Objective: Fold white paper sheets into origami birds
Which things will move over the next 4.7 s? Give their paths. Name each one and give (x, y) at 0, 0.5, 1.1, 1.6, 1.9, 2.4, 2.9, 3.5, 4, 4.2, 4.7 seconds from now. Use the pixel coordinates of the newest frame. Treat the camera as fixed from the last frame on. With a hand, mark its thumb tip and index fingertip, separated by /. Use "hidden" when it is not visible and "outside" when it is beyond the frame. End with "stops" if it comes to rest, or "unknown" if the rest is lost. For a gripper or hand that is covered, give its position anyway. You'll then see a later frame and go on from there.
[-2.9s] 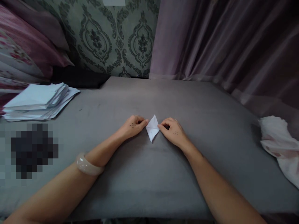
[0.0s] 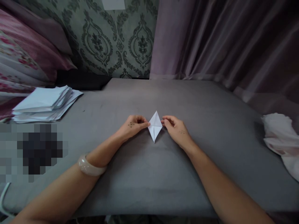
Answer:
folded white paper origami: (155, 126) (159, 121) (158, 119) (159, 117) (157, 116) (157, 122) (152, 128) stops
left hand: (151, 124)/(148, 126) (156, 122)/(154, 117) (157, 120)/(157, 117) (158, 124)/(159, 118) (156, 121)/(156, 121) (148, 122)/(153, 120) (143, 129)/(150, 125) (147, 125)/(149, 126) (148, 123)/(148, 126) stops
right hand: (165, 121)/(161, 118) (162, 119)/(158, 119) (160, 120)/(158, 119) (159, 122)/(158, 117) (157, 122)/(156, 119) (165, 122)/(159, 117) (163, 131)/(156, 127) (159, 126)/(157, 127) stops

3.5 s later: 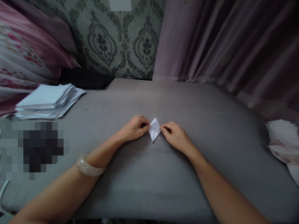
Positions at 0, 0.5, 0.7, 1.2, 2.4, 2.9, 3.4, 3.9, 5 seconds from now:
folded white paper origami: (155, 129) (155, 128) (155, 128) (155, 128) (154, 128) (159, 118) (161, 119) (161, 127) (157, 128)
left hand: (150, 127)/(151, 128) (150, 125)/(150, 128) (151, 124)/(149, 127) (150, 124)/(149, 127) (152, 125)/(150, 126) (154, 120)/(152, 119) (158, 122)/(154, 117) (161, 124)/(157, 129) (157, 117)/(158, 121)
right hand: (162, 128)/(159, 129) (162, 125)/(161, 127) (161, 126)/(160, 128) (161, 127)/(160, 129) (161, 127)/(161, 128) (162, 122)/(164, 118) (163, 123)/(163, 120) (165, 121)/(160, 122) (161, 124)/(158, 124)

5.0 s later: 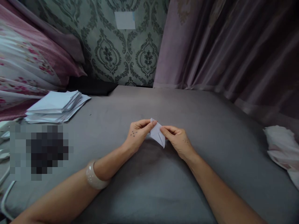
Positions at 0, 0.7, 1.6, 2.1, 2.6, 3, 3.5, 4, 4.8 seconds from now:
folded white paper origami: (157, 133) (159, 128) (164, 125) (166, 126) (167, 127) (162, 127) (159, 129) (159, 130) (158, 133)
left hand: (157, 122)/(158, 125) (157, 125)/(155, 127) (158, 125)/(161, 123) (161, 129)/(163, 125) (164, 134)/(165, 125) (160, 130)/(161, 126) (161, 130)/(157, 122) (161, 129)/(159, 129) (159, 128)/(159, 131)
right hand: (161, 129)/(158, 128) (166, 124)/(165, 124) (168, 124)/(171, 123) (167, 124)/(166, 124) (167, 124)/(165, 123) (164, 126)/(162, 125) (159, 131)/(158, 126) (161, 129)/(161, 127) (162, 128)/(162, 128)

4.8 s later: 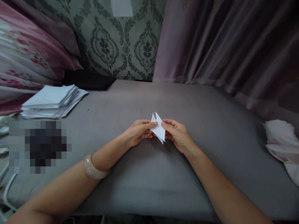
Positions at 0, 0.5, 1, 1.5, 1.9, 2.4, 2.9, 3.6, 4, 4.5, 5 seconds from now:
folded white paper origami: (158, 128) (161, 123) (161, 120) (166, 118) (164, 121) (161, 122) (161, 124) (157, 125) (156, 124) (157, 129) (156, 129)
left hand: (159, 123)/(159, 126) (156, 116)/(159, 121) (161, 124)/(159, 119) (160, 123)/(156, 117) (159, 120)/(157, 121) (159, 121)/(157, 115) (160, 122)/(158, 123) (159, 122)/(158, 124) (159, 122)/(158, 123) (151, 129)/(156, 127) (149, 130)/(154, 129)
right hand: (162, 122)/(161, 122) (166, 119)/(165, 119) (165, 119)/(165, 116) (166, 121)/(165, 119) (163, 123)/(161, 119) (162, 123)/(160, 122) (164, 122)/(161, 122) (162, 123)/(161, 121) (162, 124)/(165, 118) (163, 131)/(158, 126) (160, 132)/(158, 131)

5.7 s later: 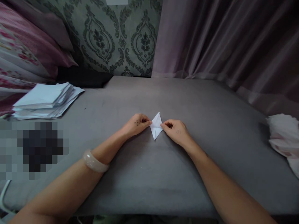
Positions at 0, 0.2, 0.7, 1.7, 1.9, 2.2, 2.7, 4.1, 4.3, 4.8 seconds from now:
left hand: (152, 122)/(150, 126) (152, 122)/(150, 126) (152, 123)/(149, 127) (152, 128)/(154, 130) (151, 131)/(152, 133) (146, 132)/(149, 135) (154, 130)/(151, 131) (160, 122)/(157, 118) (156, 124)/(156, 122) (148, 132)/(155, 129)
right hand: (162, 124)/(161, 127) (162, 124)/(162, 126) (161, 122)/(162, 120) (162, 126)/(154, 124) (164, 129)/(153, 124) (167, 130)/(159, 125) (169, 128)/(162, 123) (164, 124)/(168, 114) (164, 125)/(169, 114) (167, 131)/(158, 122)

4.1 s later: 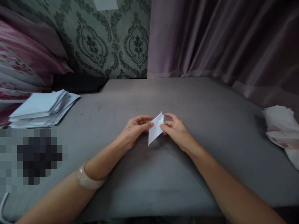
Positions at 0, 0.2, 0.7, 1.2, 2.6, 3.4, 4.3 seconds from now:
left hand: (155, 123)/(153, 119) (153, 125)/(152, 124) (145, 133)/(152, 130) (150, 129)/(150, 133) (151, 129)/(148, 132) (149, 137)/(154, 137) (151, 132)/(150, 125)
right hand: (160, 125)/(164, 114) (160, 125)/(166, 114) (164, 131)/(155, 123) (160, 129)/(157, 123) (159, 130)/(160, 121) (161, 133)/(152, 124) (167, 126)/(164, 122)

